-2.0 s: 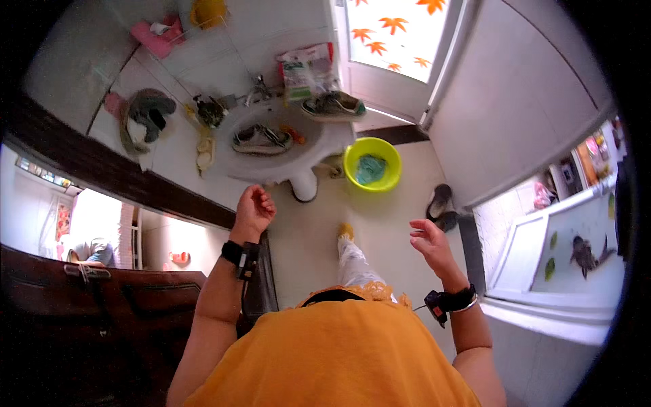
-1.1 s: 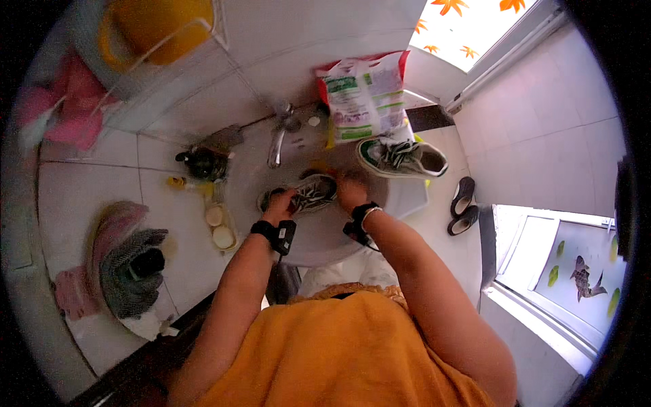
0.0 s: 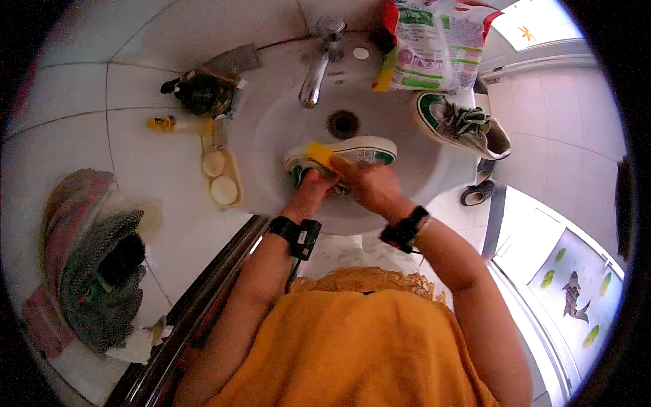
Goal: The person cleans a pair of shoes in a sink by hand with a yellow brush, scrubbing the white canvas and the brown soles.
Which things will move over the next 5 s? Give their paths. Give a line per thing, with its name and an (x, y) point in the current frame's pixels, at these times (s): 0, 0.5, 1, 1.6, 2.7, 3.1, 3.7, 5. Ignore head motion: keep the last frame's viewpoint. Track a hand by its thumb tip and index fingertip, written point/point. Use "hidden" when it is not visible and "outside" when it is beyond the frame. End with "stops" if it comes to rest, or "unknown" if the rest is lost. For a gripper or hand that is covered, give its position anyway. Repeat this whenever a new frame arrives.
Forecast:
white and green canvas sneaker: (346, 155) (346, 160) (335, 172) (337, 168) (328, 157) (327, 148) (331, 148) (336, 140)
yellow scrub brush: (328, 158) (325, 162) (369, 153) (393, 153) (369, 129) (343, 142) (342, 135) (328, 140)
left hand: (337, 173)/(340, 167) (336, 179)/(338, 170) (332, 178)/(333, 167) (331, 177)/(332, 170) (334, 166)/(333, 163) (330, 144)/(334, 147) (322, 137)/(333, 133) (311, 136)/(327, 133)
right hand: (347, 173)/(340, 156) (347, 178)/(336, 165) (384, 172)/(379, 157) (398, 166)/(395, 153) (379, 148)/(376, 131) (352, 163)/(349, 145) (350, 154)/(350, 141) (342, 156)/(339, 141)

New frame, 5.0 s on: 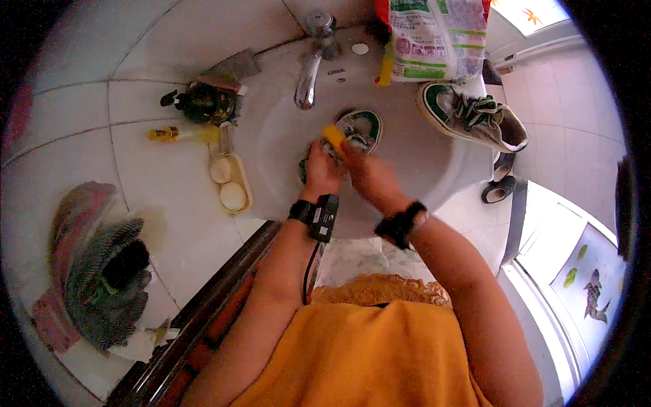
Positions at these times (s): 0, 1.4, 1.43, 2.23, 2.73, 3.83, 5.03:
yellow scrub brush: (338, 140) (360, 112) (363, 111) (366, 121) (356, 152) (370, 111) (368, 114)
left hand: (320, 137)/(337, 133) (328, 133)/(346, 127) (333, 134)/(348, 128) (343, 139)/(352, 133) (332, 135)/(344, 129) (337, 136)/(348, 129) (342, 133)/(352, 127)
right hand: (351, 156)/(348, 141) (366, 125)/(367, 118) (369, 125)/(370, 116) (378, 141)/(374, 127) (373, 173)/(369, 150) (377, 141)/(377, 118) (374, 135)/(376, 120)

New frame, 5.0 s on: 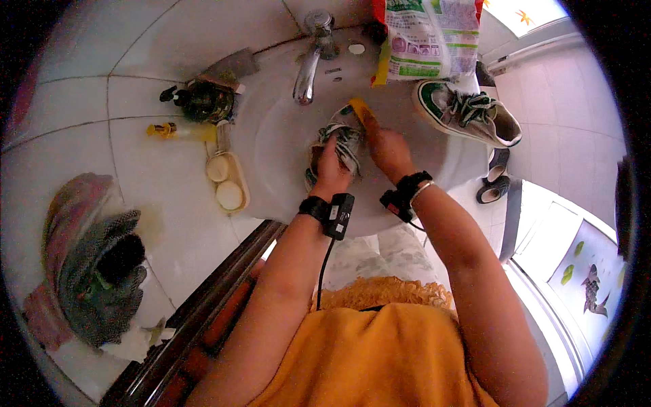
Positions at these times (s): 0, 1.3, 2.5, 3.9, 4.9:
white and green canvas sneaker: (341, 142) (349, 139) (347, 145) (333, 152) (329, 155)
yellow scrub brush: (362, 114) (345, 153) (356, 123) (347, 162) (342, 140)
left hand: (337, 133)/(347, 127) (331, 143)/(346, 135) (335, 145)/(344, 134) (353, 187)/(344, 163) (354, 178)/(347, 170)
right hand: (369, 135)/(370, 120) (366, 175)/(355, 152) (375, 154)/(362, 129) (374, 189)/(354, 166) (364, 158)/(350, 133)

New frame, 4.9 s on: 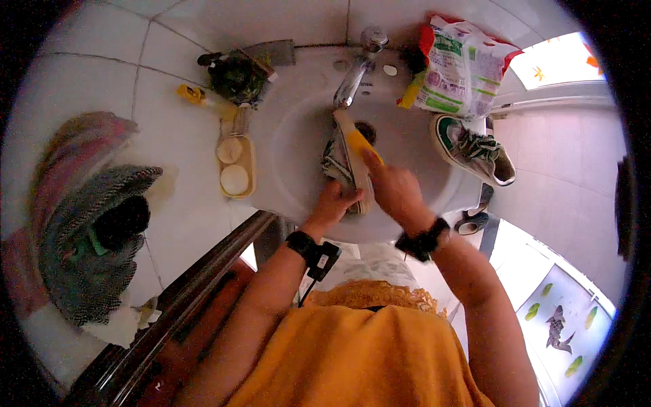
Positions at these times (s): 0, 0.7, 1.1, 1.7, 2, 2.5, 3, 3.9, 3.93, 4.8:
white and green canvas sneaker: (345, 160) (355, 160) (366, 157) (375, 142) (374, 140) (372, 134) (377, 143) (372, 168) (373, 168) (360, 162)
yellow scrub brush: (363, 149) (382, 174) (394, 204) (410, 143) (413, 135) (402, 133) (411, 144) (407, 169) (407, 169) (403, 194)
left hand: (365, 187)/(358, 178) (349, 173)/(357, 171) (357, 164)/(370, 161) (381, 141)/(395, 136) (377, 139)/(394, 133) (362, 134)/(378, 126) (382, 145)/(392, 137) (385, 165)/(381, 155) (390, 168)/(384, 157) (391, 203)/(384, 191)
right hand: (380, 170)/(372, 144) (396, 206)/(387, 177) (409, 232)/(399, 203) (415, 186)/(414, 148) (420, 175)/(419, 138) (404, 170)/(412, 132) (414, 182)/(414, 147) (423, 203)/(418, 174) (424, 200)/(417, 173) (408, 218)/(409, 193)

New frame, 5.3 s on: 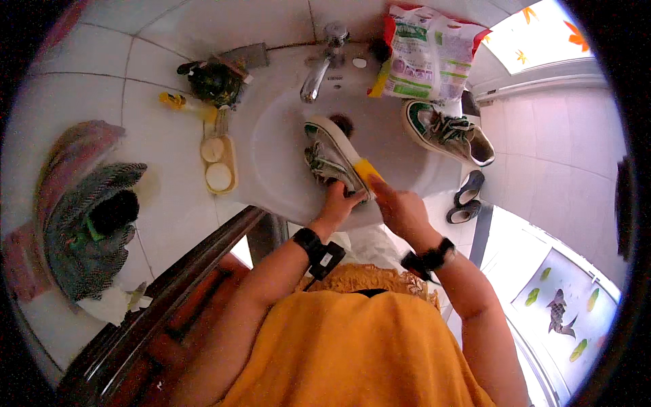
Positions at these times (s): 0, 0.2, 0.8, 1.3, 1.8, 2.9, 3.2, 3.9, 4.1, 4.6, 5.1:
white and green canvas sneaker: (334, 156) (328, 154) (332, 154) (336, 158) (348, 136) (327, 137) (336, 139) (345, 142) (343, 144) (322, 144) (302, 149)
yellow scrub brush: (369, 175) (350, 161) (364, 175) (378, 201) (385, 164) (345, 134) (362, 106) (373, 109) (362, 137) (347, 135) (318, 143)
left hand: (366, 191)/(361, 183) (366, 190)/(360, 182) (367, 182)/(360, 171) (363, 192)/(362, 181) (355, 139)/(362, 132) (318, 131)/(329, 122) (324, 134)/(330, 127) (344, 140)/(348, 133) (342, 137)/(343, 129) (299, 140)/(313, 132) (268, 152)/(284, 144)
right hand: (381, 200)/(373, 176) (369, 189)/(358, 165) (377, 190)/(368, 167) (393, 222)/(380, 195) (393, 188)/(390, 157) (354, 161)/(354, 130) (362, 138)/(366, 104) (377, 144)/(378, 111) (373, 169)/(366, 135) (358, 168)/(358, 138) (330, 166)/(325, 143)

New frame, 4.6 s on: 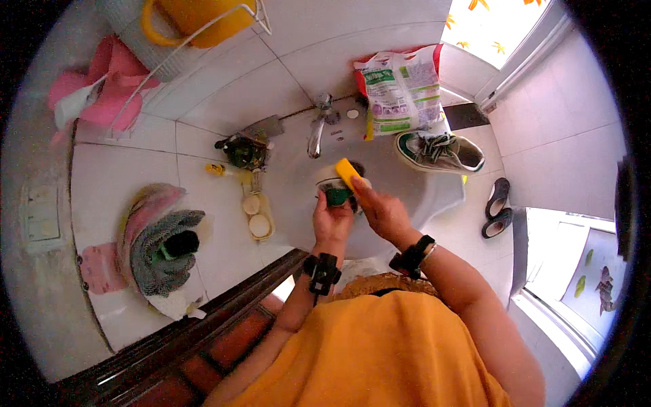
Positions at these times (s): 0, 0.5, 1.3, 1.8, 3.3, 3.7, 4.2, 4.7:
white and green canvas sneaker: (336, 187) (322, 194) (331, 197) (334, 197) (326, 190) (324, 195) (340, 190) (339, 192)
yellow scrub brush: (350, 176) (332, 187) (306, 188) (319, 191) (350, 176) (344, 178) (337, 199) (365, 172)
left hand: (317, 187)/(327, 179) (296, 200)/(308, 193) (310, 207)/(316, 197) (308, 207)/(317, 198) (307, 202)/(318, 195) (334, 194)/(333, 203) (321, 192)/(336, 191) (338, 185)/(340, 185)
right hand: (364, 201)/(358, 176) (346, 204)/(338, 186) (328, 206)/(320, 187) (334, 206)/(328, 190) (356, 191)/(355, 176) (349, 196)/(347, 183) (350, 207)/(347, 193) (368, 179)/(366, 173)

